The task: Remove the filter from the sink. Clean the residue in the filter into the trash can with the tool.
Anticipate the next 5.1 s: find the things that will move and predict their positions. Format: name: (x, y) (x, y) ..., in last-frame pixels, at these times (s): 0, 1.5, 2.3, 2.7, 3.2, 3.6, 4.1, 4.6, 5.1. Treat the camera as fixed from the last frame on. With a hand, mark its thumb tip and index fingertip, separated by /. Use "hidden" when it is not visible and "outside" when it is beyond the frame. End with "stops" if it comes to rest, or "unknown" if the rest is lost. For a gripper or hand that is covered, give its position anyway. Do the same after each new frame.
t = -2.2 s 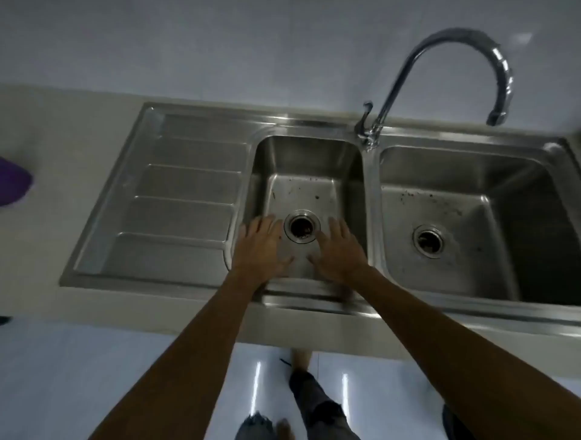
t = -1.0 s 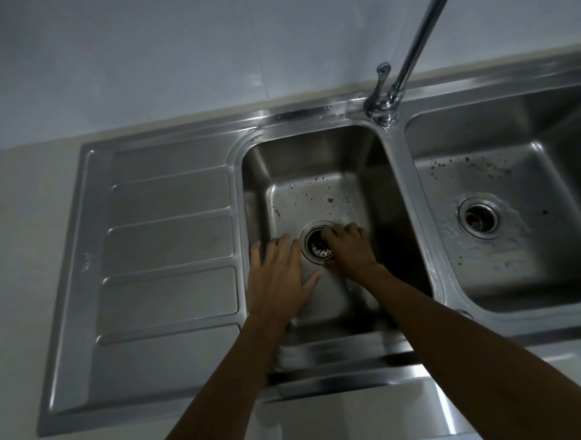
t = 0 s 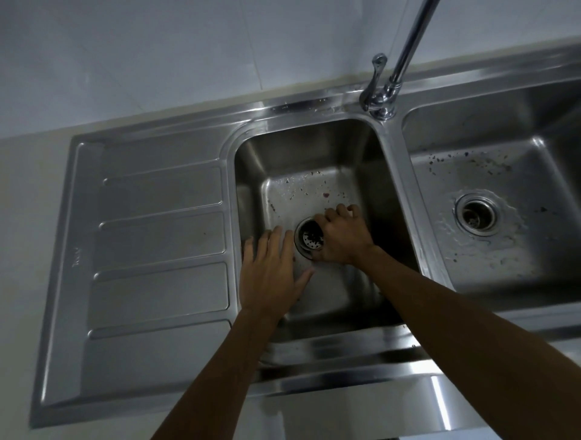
perforated metal sink filter cup: (312, 237) (456, 231) stops
perforated metal sink filter cup: (477, 215) (477, 215) (477, 215) (477, 215) (497, 218) (514, 241) hidden hidden hidden
left hand: (313, 265)/(285, 233) (487, 250)/(457, 210) (497, 251)/(458, 212) (515, 249)/(483, 208) (513, 241)/(494, 201) (527, 259)/(505, 219) outside outside outside
right hand: (312, 255)/(321, 220) (460, 246)/(465, 217) (473, 247)/(483, 207) (493, 242)/(492, 218) (511, 233)/(509, 219) (530, 255)/(527, 231) outside outside outside

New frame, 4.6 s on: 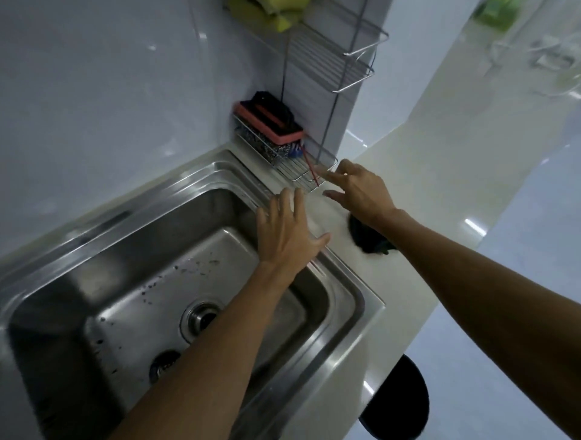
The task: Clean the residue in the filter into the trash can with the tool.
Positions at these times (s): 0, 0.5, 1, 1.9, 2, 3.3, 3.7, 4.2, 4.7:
perforated metal sink filter cup: (164, 366) (164, 366) (164, 366) (269, 344) (341, 341) (387, 396) (384, 397) (383, 404) (390, 402)
thin red stick tool: (310, 168) (309, 171) (209, 303) (309, 351) (394, 355) (404, 416) (399, 414) (409, 423) (410, 417)
left hand: (332, 233)/(295, 187) (319, 239)/(277, 208) (194, 395)/(156, 334) (284, 375)/(262, 324) (363, 373)/(336, 318) (389, 412)/(387, 381) (387, 412)/(386, 378) (389, 420)/(382, 388) (396, 417)/(392, 390)
right hand: (326, 192)/(318, 166) (322, 180)/(313, 173) (207, 308)/(204, 300) (317, 355)/(319, 348) (407, 363)/(404, 356) (407, 420)/(406, 413) (401, 418)/(400, 412) (417, 428)/(413, 423) (412, 415)/(408, 412)

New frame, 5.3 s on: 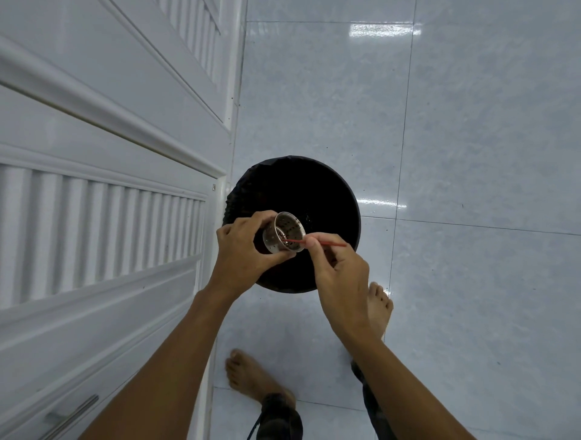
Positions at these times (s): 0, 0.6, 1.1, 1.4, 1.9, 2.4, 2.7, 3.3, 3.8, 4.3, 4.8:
perforated metal sink filter cup: (284, 233) (274, 243) (281, 247) (281, 248) (281, 254) (273, 250) (274, 255) (271, 225) hidden hidden outside
thin red stick tool: (313, 242) (309, 249) (324, 244) (327, 235) (313, 254) (312, 241) (305, 254) (346, 225) hidden hidden hidden
left hand: (298, 251)/(279, 218) (287, 255)/(271, 223) (296, 256)/(278, 231) (294, 262)/(280, 231) (293, 267)/(280, 234) (289, 261)/(272, 231) (287, 264)/(268, 237) (291, 243)/(260, 208) unknown
right hand: (311, 243)/(307, 235) (309, 248)/(307, 242) (330, 241)/(326, 240) (333, 230)/(327, 231) (312, 251)/(307, 251) (315, 238)/(310, 236) (305, 252)/(301, 251) (356, 222)/(348, 219) unknown

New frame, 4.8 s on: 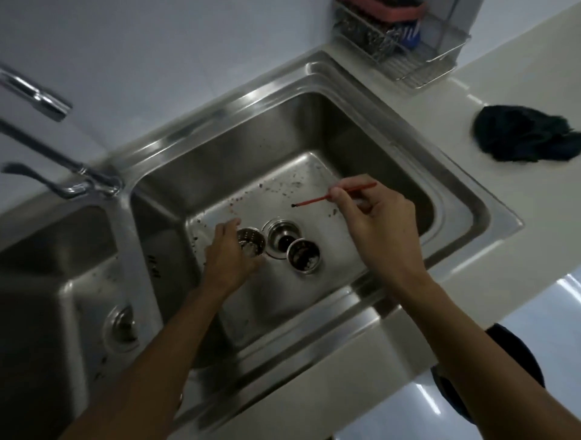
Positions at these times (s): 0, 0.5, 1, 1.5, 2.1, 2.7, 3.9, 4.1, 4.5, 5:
perforated metal sink filter cup: (250, 243) (261, 240) (256, 238) stops
perforated metal sink filter cup: (303, 256) (303, 256) (303, 256) (345, 214) outside (503, 378) (486, 372) (485, 375) (479, 367) (491, 376)
thin red stick tool: (334, 195) (316, 214) (319, 215) (403, 207) outside (541, 415) (521, 402) (516, 403) (520, 405) (517, 400)
left hand: (265, 261)/(242, 222) (271, 253)/(254, 224) (311, 283)/(303, 233) (359, 237)/(346, 182) outside (502, 397)/(512, 362) (497, 393)/(485, 363) (498, 386)/(482, 361) (489, 373)/(476, 355) (489, 389)/(498, 364)
right hand: (334, 188)/(331, 186) (315, 205)/(315, 204) (317, 208)/(317, 206) (409, 201)/(401, 198) outside (545, 416)/(539, 407) (525, 402)/(517, 397) (520, 401)/(511, 397) (526, 405)/(516, 399) (524, 398)/(512, 393)

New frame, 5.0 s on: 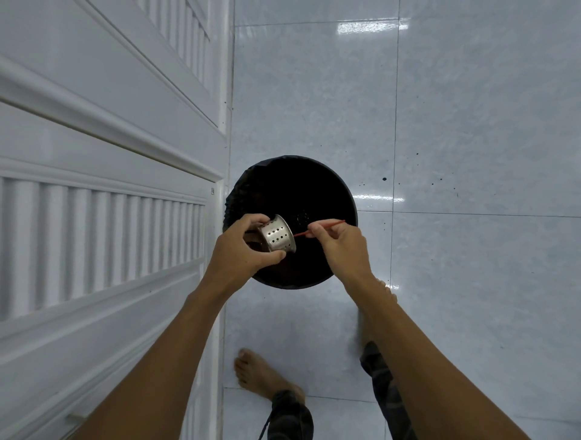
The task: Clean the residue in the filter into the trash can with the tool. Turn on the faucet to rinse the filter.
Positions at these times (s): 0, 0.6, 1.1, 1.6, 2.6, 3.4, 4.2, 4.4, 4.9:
perforated metal sink filter cup: (277, 236) (283, 236) (283, 243) (268, 235) hidden outside outside stops
thin red stick tool: (314, 230) (319, 230) (322, 231) (324, 223) hidden hidden hidden hidden hidden
left hand: (283, 255)/(269, 219) (289, 242)/(271, 224) (288, 245)/(271, 231) (287, 249)/(256, 224) unknown
right hand: (314, 222)/(308, 226) (317, 226)/(308, 231) (325, 225)/(319, 228) (328, 218)/(326, 216) unknown

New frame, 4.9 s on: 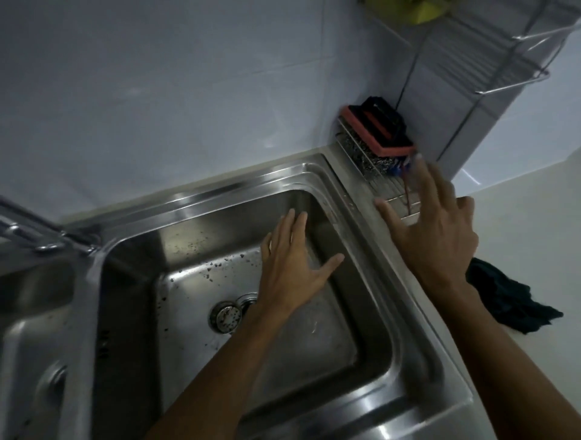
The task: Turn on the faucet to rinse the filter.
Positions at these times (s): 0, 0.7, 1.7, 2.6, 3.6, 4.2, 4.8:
perforated metal sink filter cup: (226, 317) (226, 317) (221, 320) (208, 330) (189, 371) stops
perforated metal sink filter cup: (259, 314) (259, 314) (259, 314) (259, 314) (259, 314) (219, 320) (231, 318)
chrome faucet lever: hidden (5, 242) (10, 229) stops
left hand: (341, 254)/(301, 208) (8, 260)/outside (161, 340)/(164, 294) (170, 343)/(167, 310) (167, 342)/(165, 313) stops
right hand: (378, 200)/(420, 159) (69, 247)/(79, 249) (210, 340)/(231, 297) (209, 311)/(216, 321) (222, 370)/(226, 331) (211, 338)/(219, 302) (225, 300)/(222, 315)

